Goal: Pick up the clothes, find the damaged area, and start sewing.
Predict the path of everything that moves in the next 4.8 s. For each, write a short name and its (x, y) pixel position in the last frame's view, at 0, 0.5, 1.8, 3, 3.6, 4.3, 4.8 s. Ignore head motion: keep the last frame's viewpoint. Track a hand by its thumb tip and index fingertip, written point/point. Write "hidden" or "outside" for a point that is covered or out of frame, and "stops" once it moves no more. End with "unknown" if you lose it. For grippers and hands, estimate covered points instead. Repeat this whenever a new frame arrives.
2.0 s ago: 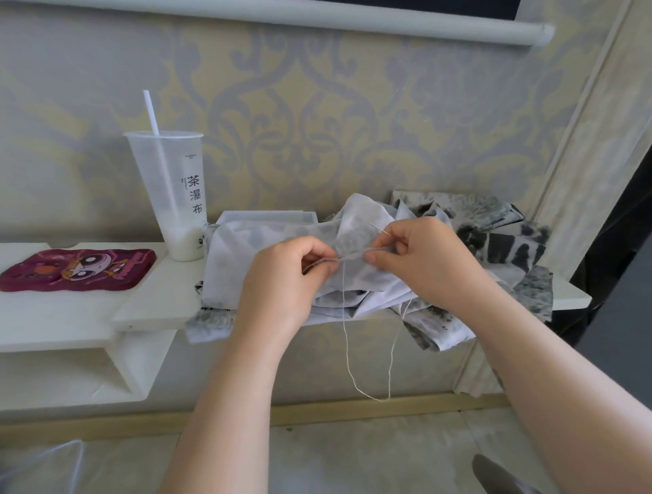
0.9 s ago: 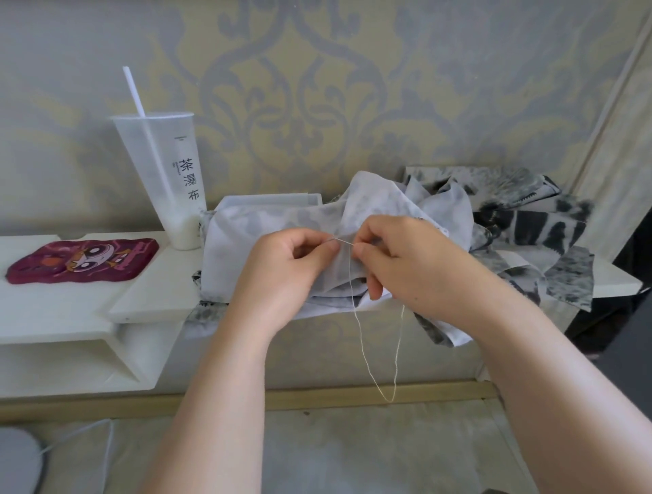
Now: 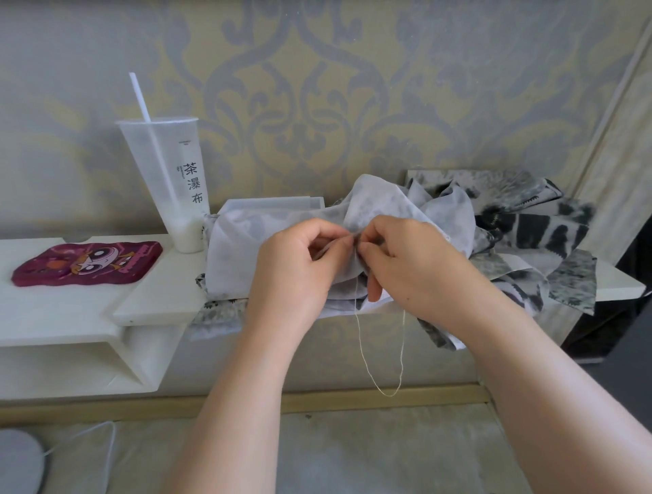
sewing needle with white thread: (357, 237) (343, 231) (354, 121) (365, 210) (391, 160) (398, 191) (402, 197)
left hand: (349, 235)/(359, 238) (330, 217)/(339, 220) (344, 243)/(349, 253) (342, 240)/(348, 250) (336, 234)/(342, 243) (358, 248)/(362, 255) (364, 266)/(364, 268)
right hand: (365, 241)/(362, 260) (353, 252)/(343, 252) (349, 156)/(349, 169) (350, 222)/(355, 230) (389, 146)/(388, 157) (403, 193)/(402, 198) (410, 203)/(411, 210)

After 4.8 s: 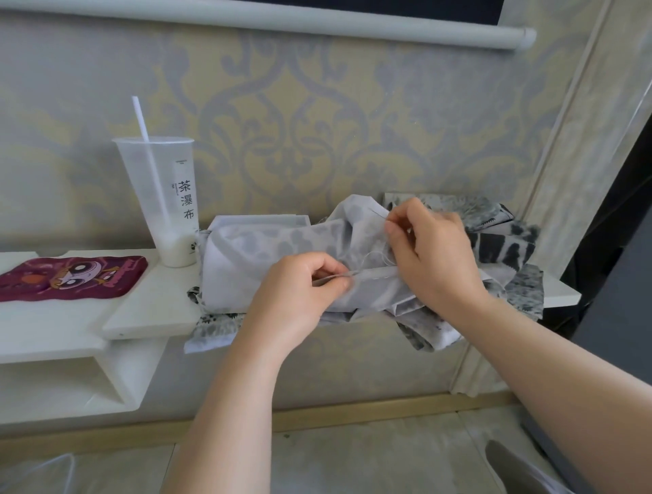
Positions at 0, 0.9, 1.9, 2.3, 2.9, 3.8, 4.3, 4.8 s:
sewing needle with white thread: (384, 217) (370, 259) (355, 267) (341, 279) (340, 250) (378, 252) (361, 241) (373, 235)
left hand: (352, 277)/(352, 279) (341, 273)/(346, 279) (345, 271)/(351, 275) (342, 261)/(349, 269) (330, 261)/(339, 271) (327, 261)/(333, 270) (330, 258)/(336, 263) (316, 253)/(325, 262)
right hand: (391, 222)/(391, 229) (384, 245)/(359, 263) (361, 255)/(345, 265) (343, 281)/(341, 278) (342, 250)/(336, 261) (358, 294)/(387, 290) (334, 268)/(344, 275) (345, 285)/(367, 283)

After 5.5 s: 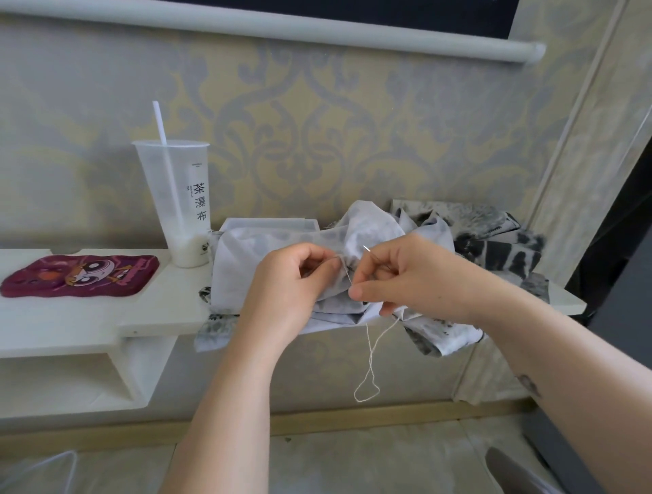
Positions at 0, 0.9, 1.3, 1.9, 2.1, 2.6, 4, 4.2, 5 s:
sewing needle with white thread: (368, 251) (408, 242) (404, 218) (351, 248) (345, 265) (342, 275) (341, 264) (336, 230) (332, 242)
left hand: (338, 257)/(346, 263) (332, 266)/(339, 271) (331, 265)/(338, 265) (330, 269)/(339, 271) (334, 266)/(341, 270) (332, 264)/(341, 267) (334, 255)/(341, 257) (336, 256)/(346, 260) (342, 261)/(352, 263)
right hand: (348, 286)/(358, 292) (385, 248)/(402, 257) (389, 221)/(397, 210) (347, 251)/(355, 256) (348, 267)/(357, 276) (348, 279)/(355, 289) (338, 267)/(352, 254) (349, 229)/(369, 263) (333, 248)/(324, 257)

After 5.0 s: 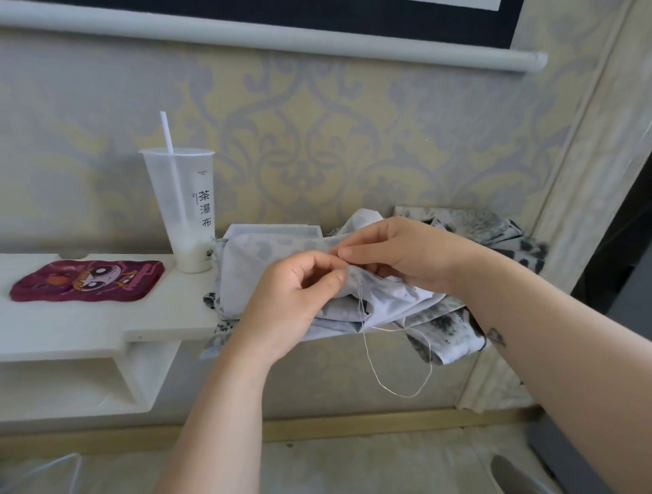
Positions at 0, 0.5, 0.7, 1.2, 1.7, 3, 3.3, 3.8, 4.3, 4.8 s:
sewing needle with white thread: (334, 251) (355, 206) (350, 220) (347, 209) (373, 194) (368, 261) (366, 271) (365, 271) (350, 267) (346, 259)
left hand: (343, 269)/(354, 271) (340, 266)/(350, 269) (339, 266)/(348, 270) (337, 266)/(346, 272) (338, 265)/(347, 272) (347, 282)/(353, 286) (343, 281)/(348, 285) (344, 279)/(349, 287) (342, 271)/(349, 279) (331, 272)/(337, 284)
right hand: (335, 257)/(326, 264) (355, 204)/(358, 215) (356, 228)/(359, 239) (355, 209)/(356, 222) (369, 192)/(369, 199) (372, 248)/(363, 255) (364, 248)/(348, 258) (365, 255)/(351, 267) (355, 264)/(337, 272) (346, 259)/(351, 264)

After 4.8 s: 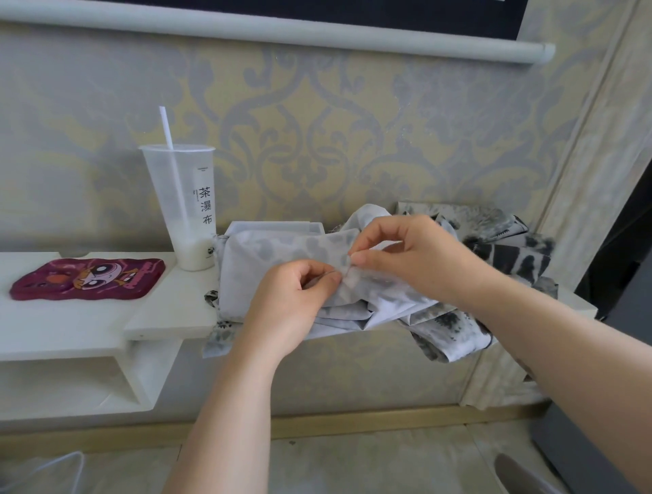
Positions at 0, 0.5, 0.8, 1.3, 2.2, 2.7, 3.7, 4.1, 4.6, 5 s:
sewing needle with white thread: (349, 256) (355, 194) (350, 263) (363, 226) (356, 234) (383, 255) (326, 255) (336, 281) (343, 287) (342, 274)
left hand: (334, 270)/(341, 281) (325, 272)/(328, 293) (330, 268)/(336, 280) (326, 271)/(331, 285) (324, 268)/(328, 279) (323, 263)/(327, 273) (328, 274)/(335, 278) (328, 273)/(333, 275) (329, 270)/(336, 272) (336, 270)/(347, 272)
right hand: (349, 256)/(355, 261) (352, 210)/(366, 218) (334, 287)/(347, 291) (354, 221)/(365, 241) (347, 231)/(360, 249) (357, 278)/(354, 262) (331, 261)/(324, 266) (349, 287)/(349, 295) (356, 291)/(352, 300) (343, 279)/(346, 284)

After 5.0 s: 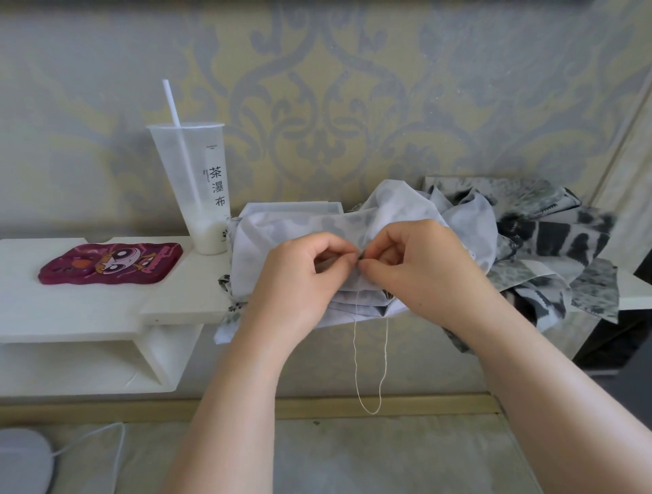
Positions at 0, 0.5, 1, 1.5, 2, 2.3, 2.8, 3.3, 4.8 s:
sewing needle with white thread: (360, 257) (346, 250) (369, 221) (392, 147) (410, 144) (389, 153) (420, 142) (382, 198) (386, 252)
left hand: (354, 252)/(366, 254) (342, 238)/(351, 241) (351, 243)/(361, 249) (348, 243)/(358, 247) (346, 245)/(356, 251) (345, 244)/(355, 252) (346, 242)/(356, 249) (346, 241)/(354, 248) (350, 263)/(357, 268)
right hand: (361, 262)/(364, 267) (351, 273)/(343, 255) (364, 217)/(404, 256) (383, 157)/(378, 186) (403, 131)/(396, 150) (410, 155)/(406, 183) (419, 159)/(412, 167) (394, 183)/(388, 211) (386, 231)/(372, 252)

